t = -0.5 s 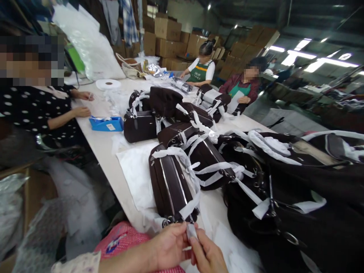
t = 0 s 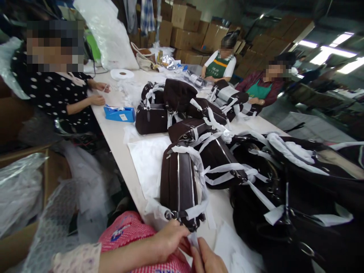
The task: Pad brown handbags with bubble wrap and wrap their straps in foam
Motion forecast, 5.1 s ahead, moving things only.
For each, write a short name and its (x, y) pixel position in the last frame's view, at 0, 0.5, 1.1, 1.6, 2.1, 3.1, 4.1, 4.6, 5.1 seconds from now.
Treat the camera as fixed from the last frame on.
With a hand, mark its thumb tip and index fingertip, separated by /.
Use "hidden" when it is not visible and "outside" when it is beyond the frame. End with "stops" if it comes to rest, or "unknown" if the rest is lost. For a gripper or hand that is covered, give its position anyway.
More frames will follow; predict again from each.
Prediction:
brown handbag: (181, 184) (181, 184) (181, 183) (181, 183) (181, 185) (172, 181) (175, 181) stops
white foam strip: (193, 240) (191, 238) (192, 246) (193, 246) (188, 254) (131, 251) (155, 226) (158, 222) hidden
left hand: (192, 233)/(192, 237) (194, 231)/(189, 235) (192, 229)/(192, 241) (193, 240)/(193, 246) (194, 245)/(192, 239) (152, 241)/(151, 241) (150, 233)/(154, 237) (154, 227)/(158, 231) unknown

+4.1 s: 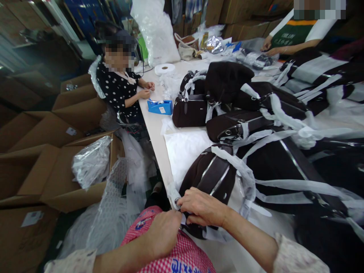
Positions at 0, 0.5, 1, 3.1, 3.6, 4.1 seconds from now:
white foam strip: (183, 219) (186, 217) hidden (184, 216) (170, 231) hidden

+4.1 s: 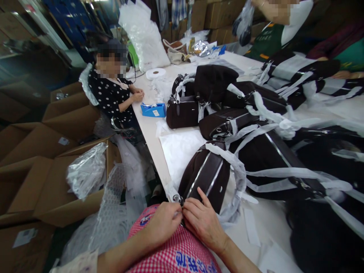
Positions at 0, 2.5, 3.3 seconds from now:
brown handbag: (206, 176) (212, 163) (209, 160)
left hand: (178, 214)/(179, 221) (198, 183)/(195, 188) (194, 189)/(196, 190)
right hand: (184, 215)/(182, 216) (208, 221)/(204, 233) (198, 183)/(200, 198)

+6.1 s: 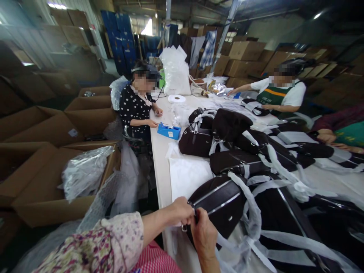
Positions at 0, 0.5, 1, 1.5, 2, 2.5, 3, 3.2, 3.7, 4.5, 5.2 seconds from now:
white foam strip: hidden (190, 222) (188, 224) (190, 225) (190, 226) (191, 228) (178, 241) (181, 237) (183, 225) (178, 227) (180, 210)
right hand: (192, 213)/(195, 211) (197, 222)/(195, 221) (200, 232)/(195, 225) (197, 231)/(192, 226) (199, 234)/(194, 226) (203, 224)/(199, 227) (191, 244)/(185, 238) (191, 234)/(188, 231) (193, 225)/(187, 226) (193, 230)/(191, 219) (207, 229)/(207, 231)

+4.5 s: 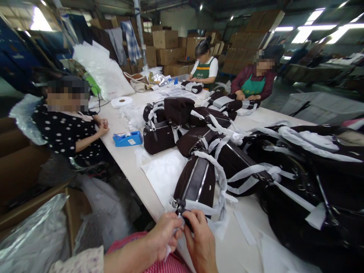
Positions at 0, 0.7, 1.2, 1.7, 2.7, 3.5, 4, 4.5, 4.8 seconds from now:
brown handbag: (196, 187) (197, 186) (198, 188) (197, 187) (193, 186) (195, 189) (192, 192) (195, 200) (194, 202)
white foam strip: (174, 234) (169, 217) (169, 222) (171, 223) (174, 223) (178, 240) (178, 250) (176, 258) (177, 259)
left hand: (182, 223)/(181, 222) (183, 215)/(178, 216) (183, 221)/(179, 223) (184, 221)/(178, 223) (184, 216)/(184, 227) (179, 229)/(183, 234) (179, 225)/(179, 232) (177, 231)/(179, 242) (181, 238)/(182, 250)
right hand: (187, 225)/(182, 217) (196, 216)/(197, 217) (191, 227)/(186, 219) (184, 223)/(181, 229) (186, 223)/(186, 233) (186, 231)/(193, 243) (188, 232)/(175, 235) (179, 231)/(178, 235) (183, 233)/(180, 237)

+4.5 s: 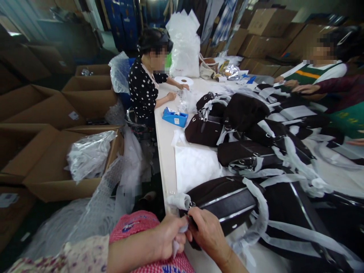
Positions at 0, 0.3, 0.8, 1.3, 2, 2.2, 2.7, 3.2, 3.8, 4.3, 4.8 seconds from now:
white foam strip: (180, 234) (180, 235) (185, 223) (187, 226) (170, 243) (169, 242) (176, 228) (183, 216) (185, 204) (172, 222) (177, 218)
left hand: (189, 216)/(189, 226) (190, 224)/(188, 233) (185, 227)/(185, 234) (184, 228)/(181, 235) (187, 230)/(188, 234) (186, 230)/(189, 235) (194, 223)/(187, 229) (187, 225)/(187, 225) (182, 209)/(183, 214) (195, 211)/(182, 211) (191, 211)/(183, 211)
right hand: (192, 218)/(189, 220) (195, 222)/(190, 223) (194, 223)/(180, 211) (191, 216)/(189, 226) (190, 213)/(189, 218) (189, 210)/(190, 218) (194, 211)/(194, 222) (194, 204)/(193, 214) (192, 201)/(189, 212) (201, 213)/(192, 217) (195, 221)/(187, 220)

